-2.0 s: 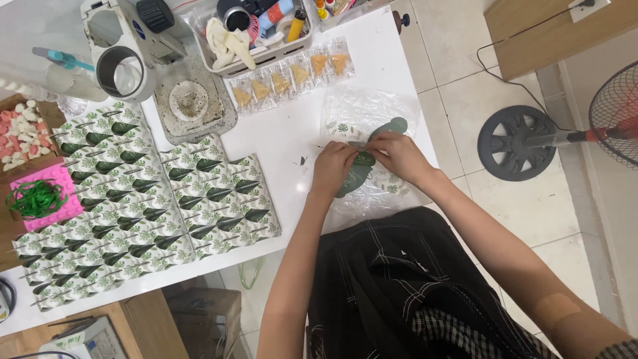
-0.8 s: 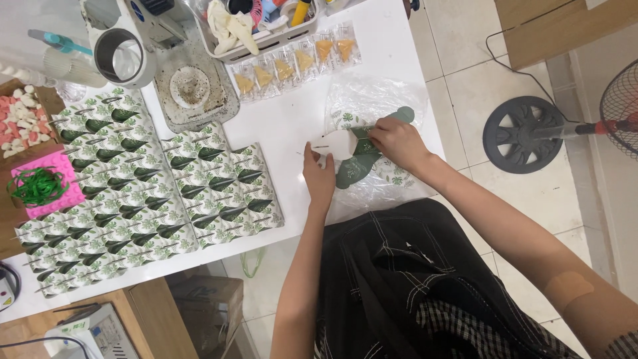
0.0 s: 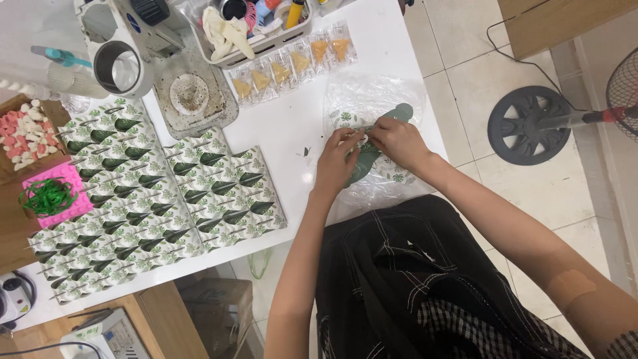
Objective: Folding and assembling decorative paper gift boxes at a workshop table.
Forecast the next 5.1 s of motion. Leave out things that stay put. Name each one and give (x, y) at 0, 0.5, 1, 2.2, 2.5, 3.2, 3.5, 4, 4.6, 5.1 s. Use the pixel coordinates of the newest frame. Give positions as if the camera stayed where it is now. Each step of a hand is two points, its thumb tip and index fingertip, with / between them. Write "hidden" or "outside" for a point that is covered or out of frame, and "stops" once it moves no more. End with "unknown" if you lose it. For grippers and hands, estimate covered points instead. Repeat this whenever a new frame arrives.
left hand: (358, 150)/(364, 129) (362, 149)/(369, 131) (365, 151)/(371, 130) (367, 140)/(364, 137) (362, 140)/(361, 136) (365, 142)/(365, 135) (356, 147)/(366, 136) stops
right hand: (372, 141)/(371, 135) (374, 139)/(371, 132) (378, 141)/(378, 128) (377, 138)/(384, 126) (376, 136)/(382, 124) (374, 138)/(379, 135) stops

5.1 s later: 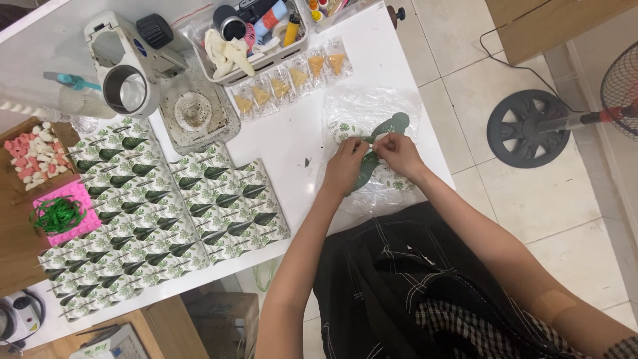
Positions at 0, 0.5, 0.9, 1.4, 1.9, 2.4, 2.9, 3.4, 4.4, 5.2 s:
folded leaf-print gift box: (368, 148) (368, 149) (365, 158) (356, 153) (350, 161) (356, 163) (361, 161) (361, 163) (366, 161) (376, 158)
left hand: (360, 159)/(367, 146) (364, 153)/(361, 149) (362, 155)/(361, 152) (342, 151)/(349, 131) (306, 202)/(304, 198) (332, 170)/(319, 164) (356, 169)/(358, 151) (360, 170)/(361, 151) (363, 170)/(367, 154) (369, 159)/(370, 153)
right hand: (375, 146)/(377, 148) (377, 154)/(374, 144) (375, 159)/(381, 157) (376, 145)/(359, 138) (372, 155)/(366, 152) (369, 165)/(365, 157) (367, 163)/(365, 156) (369, 163)/(368, 157) (374, 165)/(380, 146) (382, 158)/(385, 158)

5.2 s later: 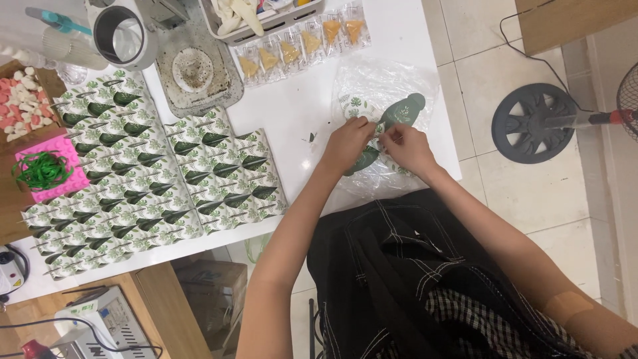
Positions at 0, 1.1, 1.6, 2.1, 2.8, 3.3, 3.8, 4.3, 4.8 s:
folded leaf-print gift box: (377, 137) (374, 136) (371, 134) (361, 139) (242, 100) (239, 98) (245, 98) (253, 127) (253, 127)
clear plastic bag with box blanks: (386, 133) (386, 133) (386, 133) (386, 133) (386, 133) (386, 133) (386, 133) (386, 133) (400, 140)
left hand: (370, 136)/(372, 131) (366, 137)/(363, 134) (364, 138)/(361, 136) (356, 137)/(351, 135) (212, 127)/(201, 114) (193, 157)/(193, 150) (214, 143)/(215, 137) (272, 147)/(275, 140) (352, 172)/(335, 157)
right hand: (383, 137)/(386, 137) (384, 140)/(388, 143) (378, 141)/(378, 135) (374, 136)/(378, 130) (256, 100)/(250, 95) (246, 92)/(245, 88) (249, 96)/(248, 90) (337, 94)/(335, 83) (445, 148)/(468, 135)

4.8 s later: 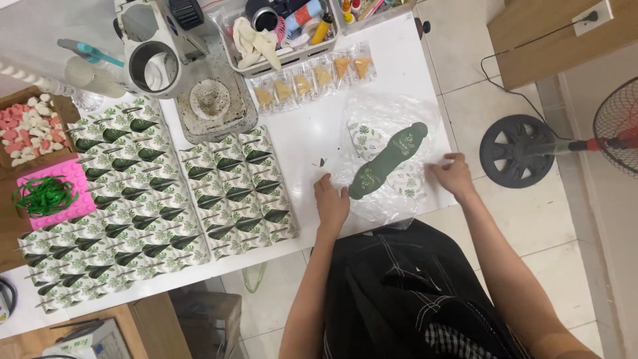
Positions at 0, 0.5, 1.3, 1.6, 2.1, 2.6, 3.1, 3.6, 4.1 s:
flat green and leaf-print box blank: (389, 160) (389, 160) (398, 153) (397, 158) (400, 158) (403, 155) stops
left hand: (345, 189)/(329, 174) (354, 199)/(343, 180) (387, 191)/(383, 161) (387, 194)/(383, 163) (391, 196)/(382, 162) (386, 199)/(381, 162) (386, 196)/(393, 155) (394, 193)/(398, 162) (393, 179)/(395, 167)
right hand: (429, 167)/(449, 155) (431, 152)/(438, 136) (420, 129)/(419, 113) (422, 121)/(425, 113) (421, 133)/(422, 124) (428, 121)/(426, 119) (425, 119)/(425, 116) stops

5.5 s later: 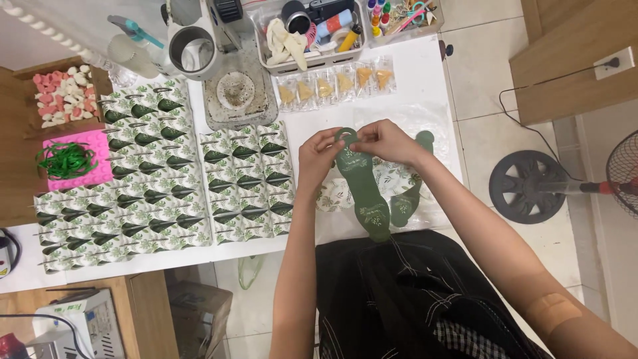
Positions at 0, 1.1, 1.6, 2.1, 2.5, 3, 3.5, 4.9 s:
flat green and leaf-print box blank: (363, 185) (388, 207) (393, 209) (407, 192) (402, 170) (375, 164) (383, 185) (383, 195)
left hand: (342, 143)/(341, 130) (343, 176)/(344, 174) (335, 172)/(343, 176) (328, 162)/(327, 160) (317, 160)/(318, 160) (332, 135)/(330, 128) (367, 145)/(367, 128) (398, 153)/(399, 144)
right hand: (352, 149)/(360, 154) (356, 184)/(365, 182) (365, 197)/(372, 193) (395, 163)/(402, 158) (422, 127)/(425, 132) (415, 135)/(411, 127) (380, 143)/(380, 121) (415, 137)/(406, 132)

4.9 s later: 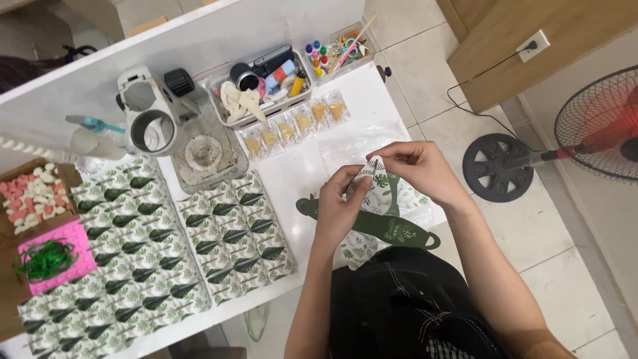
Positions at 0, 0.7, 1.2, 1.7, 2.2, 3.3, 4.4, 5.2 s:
flat green and leaf-print box blank: (369, 222) (319, 244) (263, 261) (270, 212) (293, 176) (328, 232) (353, 241) (395, 231)
left hand: (371, 179)/(370, 171) (298, 200)/(288, 196) (202, 270)/(194, 271) (220, 252)/(215, 258) (275, 231)/(227, 238) (301, 182)/(301, 170) (293, 195)/(302, 179) (306, 208)/(307, 197)
right hand: (383, 161)/(373, 157) (298, 173)/(301, 157) (305, 170)/(301, 168) (311, 182)/(308, 168) (319, 135)/(317, 129) (315, 180)/(313, 169) (318, 194)/(312, 179) (338, 211)/(330, 199)

